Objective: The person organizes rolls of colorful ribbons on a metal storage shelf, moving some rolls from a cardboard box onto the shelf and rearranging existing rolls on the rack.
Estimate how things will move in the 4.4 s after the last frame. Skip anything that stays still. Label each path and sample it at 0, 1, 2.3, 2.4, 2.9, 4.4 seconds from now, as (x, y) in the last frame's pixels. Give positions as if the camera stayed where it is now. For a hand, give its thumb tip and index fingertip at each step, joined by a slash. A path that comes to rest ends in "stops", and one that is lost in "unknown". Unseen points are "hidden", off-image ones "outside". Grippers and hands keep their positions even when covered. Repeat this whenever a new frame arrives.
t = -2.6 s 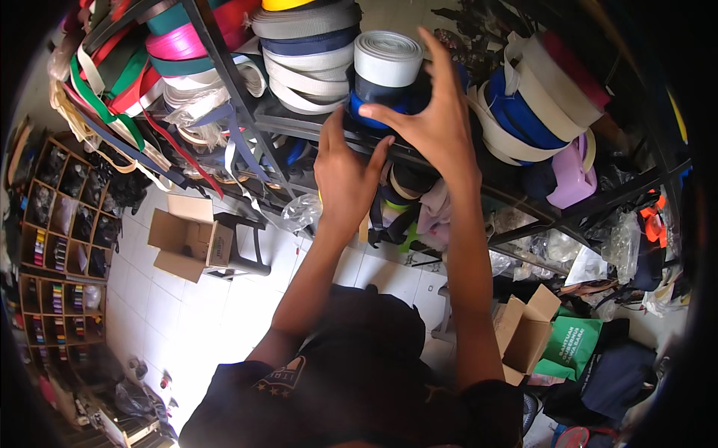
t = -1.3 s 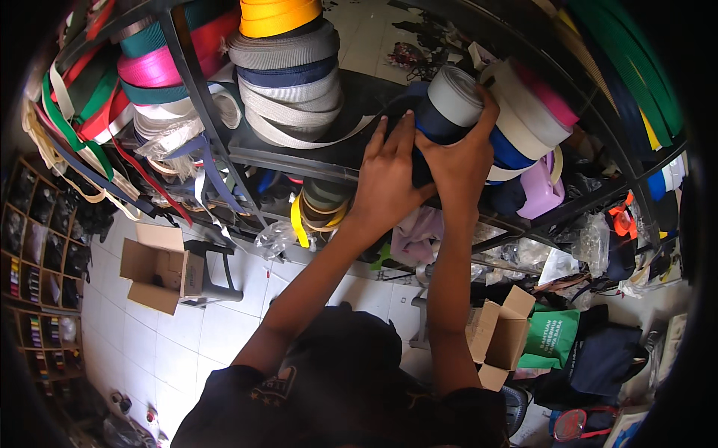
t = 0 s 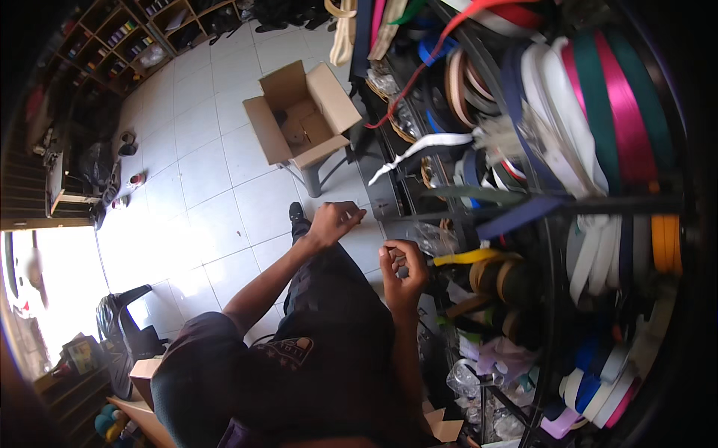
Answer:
small off-white ribbon roll: hidden hidden (321, 145) (323, 140) (333, 142) (633, 364)
left hand: (362, 213)/(357, 216) (307, 124)/(300, 120) (319, 146)/(315, 140) (324, 141)/(319, 132) (313, 149)/(315, 140) (632, 352)/(648, 332)
right hand: (383, 252)/(387, 245) (313, 228)/(319, 229) (325, 176)/(325, 178) (326, 131)/(334, 132) (336, 137)/(341, 135) (623, 364)/(637, 371)

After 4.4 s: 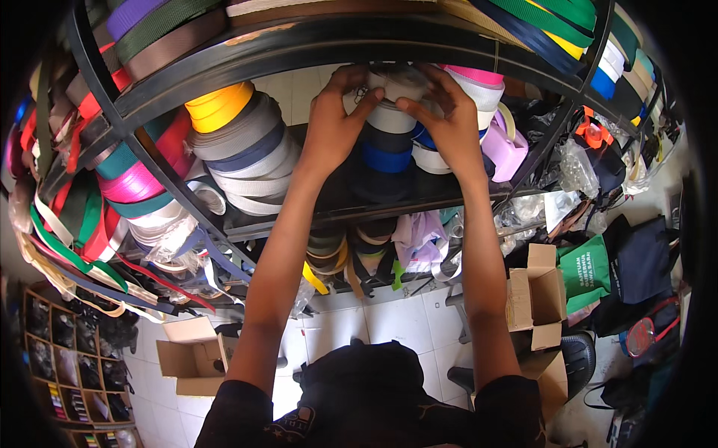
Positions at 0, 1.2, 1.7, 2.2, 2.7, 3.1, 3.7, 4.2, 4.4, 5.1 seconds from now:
dark brown ribbon roll: hidden hidden (207, 374) (225, 370) (237, 367) (185, 350) (228, 399) (395, 298) (415, 163) hidden
left hand: (382, 93)/(365, 70) (267, 315)/(271, 313) (235, 368)/(235, 367) (231, 355)/(225, 355) (239, 359)/(234, 359) (194, 352)/(184, 350) (265, 393)/(224, 368) (394, 277)/(380, 225) (402, 169)/(397, 121) (394, 74)/(396, 63)
right hand: (397, 104)/(418, 67) (317, 281)/(321, 281) (306, 359)/(305, 356) (334, 378)/(340, 377) (328, 387)/(336, 385) (324, 393)/(331, 392) (351, 375)/(346, 365) (402, 283)/(423, 234) (424, 170)/(438, 131) (427, 76)/(426, 65)

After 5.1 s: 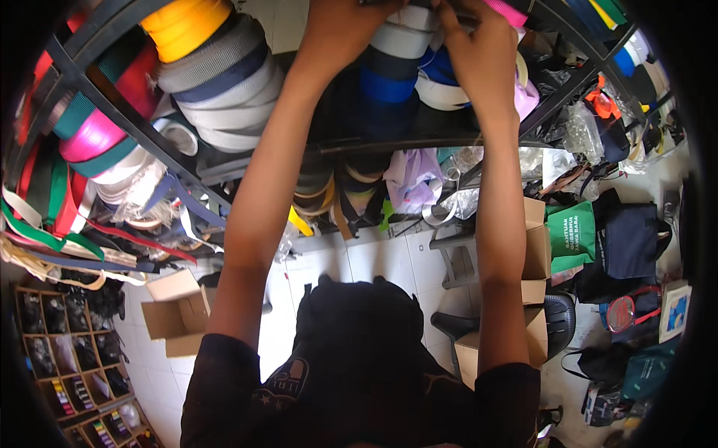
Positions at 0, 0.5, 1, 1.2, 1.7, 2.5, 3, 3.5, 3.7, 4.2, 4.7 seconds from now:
small off-white ribbon roll: (412, 17) (401, 14) (391, 11) (392, 13) (393, 14) (396, 16) (391, 12) (391, 13) (389, 13) (401, 9) (401, 10)
left hand: outside outside outside outside/(380, 0) (342, 35)/(345, 58) (411, 85)/(368, 51) (413, 95)/(365, 54) (415, 97)/(366, 55) (414, 96)/(364, 54) (409, 95)/(351, 60) (354, 117)/(345, 100)
right hand: (445, 0)/outside outside (424, 8)/outside (416, 12)/outside (411, 15)/outside (412, 14)/outside (411, 3)/outside (408, 1)/outside outside (394, 13)/outside (405, 53)/(445, 16)

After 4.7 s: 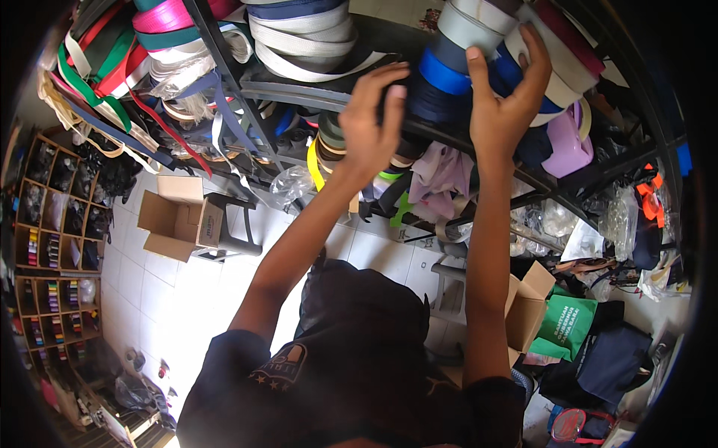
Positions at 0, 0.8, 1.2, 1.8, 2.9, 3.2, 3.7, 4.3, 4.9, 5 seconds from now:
black webbing roll: hidden (402, 142) (413, 144) (422, 164) (409, 198) (388, 205) (383, 209) (384, 214) (379, 234) (380, 233)
left hand: (401, 88)/(400, 71) (375, 150)/(380, 123) (381, 149)/(390, 127) (395, 157)/(395, 143) (378, 174)/(386, 158) (366, 158)/(376, 160) (374, 163)/(374, 162) (354, 164)/(361, 163) (384, 193)/(378, 201) (381, 191)/(379, 198)
right hand: (470, 46)/(520, 27) (393, 150)/(434, 129) (392, 145)/(435, 128) (395, 174)/(448, 158) (387, 217)/(435, 183) (380, 230)/(416, 185) (369, 236)/(407, 181) (386, 219)/(414, 195) (372, 238)/(395, 208) (371, 231)/(403, 207)

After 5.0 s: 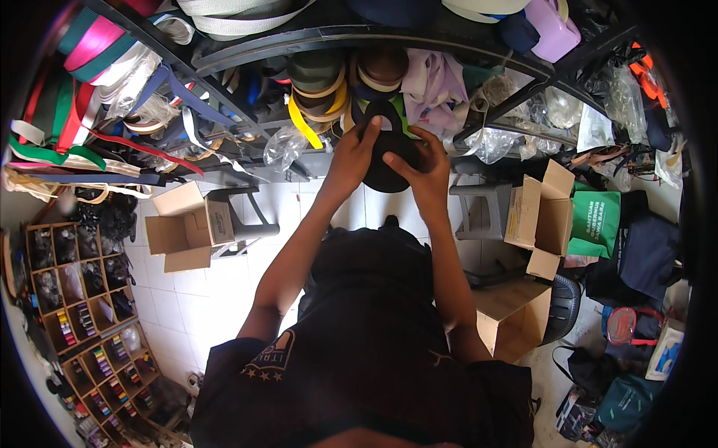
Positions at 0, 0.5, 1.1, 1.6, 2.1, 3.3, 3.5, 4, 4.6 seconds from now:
black webbing roll: (390, 161) (394, 154) (395, 155) (399, 173) (400, 172) (402, 175) (401, 179) (397, 193) (399, 159)
left hand: (377, 118)/(376, 128) (378, 120)/(378, 129) (390, 132)/(385, 130) (389, 135)/(390, 139) (401, 152)/(392, 142) (396, 146)/(387, 136) (394, 147)/(388, 137) (413, 157)/(398, 154) (391, 135)/(382, 128)
right hand: (381, 161)/(404, 129) (401, 159)/(414, 139) (399, 156)/(422, 137) (408, 173)/(415, 145) (407, 163)/(407, 140) (426, 159)/(420, 151) (420, 162)/(418, 154) (399, 168)/(404, 157) (414, 160)/(422, 145)

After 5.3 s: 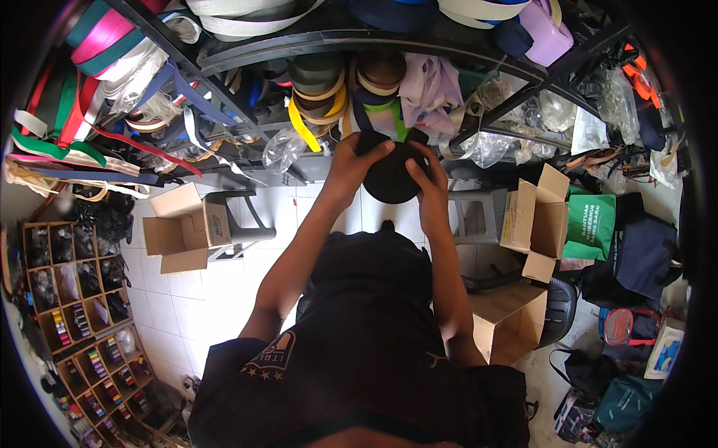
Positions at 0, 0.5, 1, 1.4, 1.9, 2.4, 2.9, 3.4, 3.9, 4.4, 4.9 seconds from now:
black webbing roll: (392, 172) (396, 171) (395, 182) (400, 166) (397, 183) (395, 168) (396, 175) (396, 154) (394, 173) (397, 167) (397, 158)
left hand: (392, 144)/(387, 144) (394, 143)/(393, 147) (407, 154)/(400, 148) (395, 135)/(387, 132) (409, 152)/(402, 151) (379, 123)/(383, 130) (402, 134)/(395, 142) (386, 121)/(385, 127) (399, 134)/(394, 140) (396, 127)/(395, 134) (389, 118)/(391, 126)
right hand: (410, 160)/(410, 145) (415, 158)/(414, 145) (412, 158)/(401, 150) (413, 165)/(425, 147) (403, 165)/(401, 151) (406, 159)/(410, 143) (402, 163)/(404, 147) (402, 156)/(417, 140) (400, 167)/(404, 140) (409, 143)/(407, 138) (416, 145)/(422, 133)

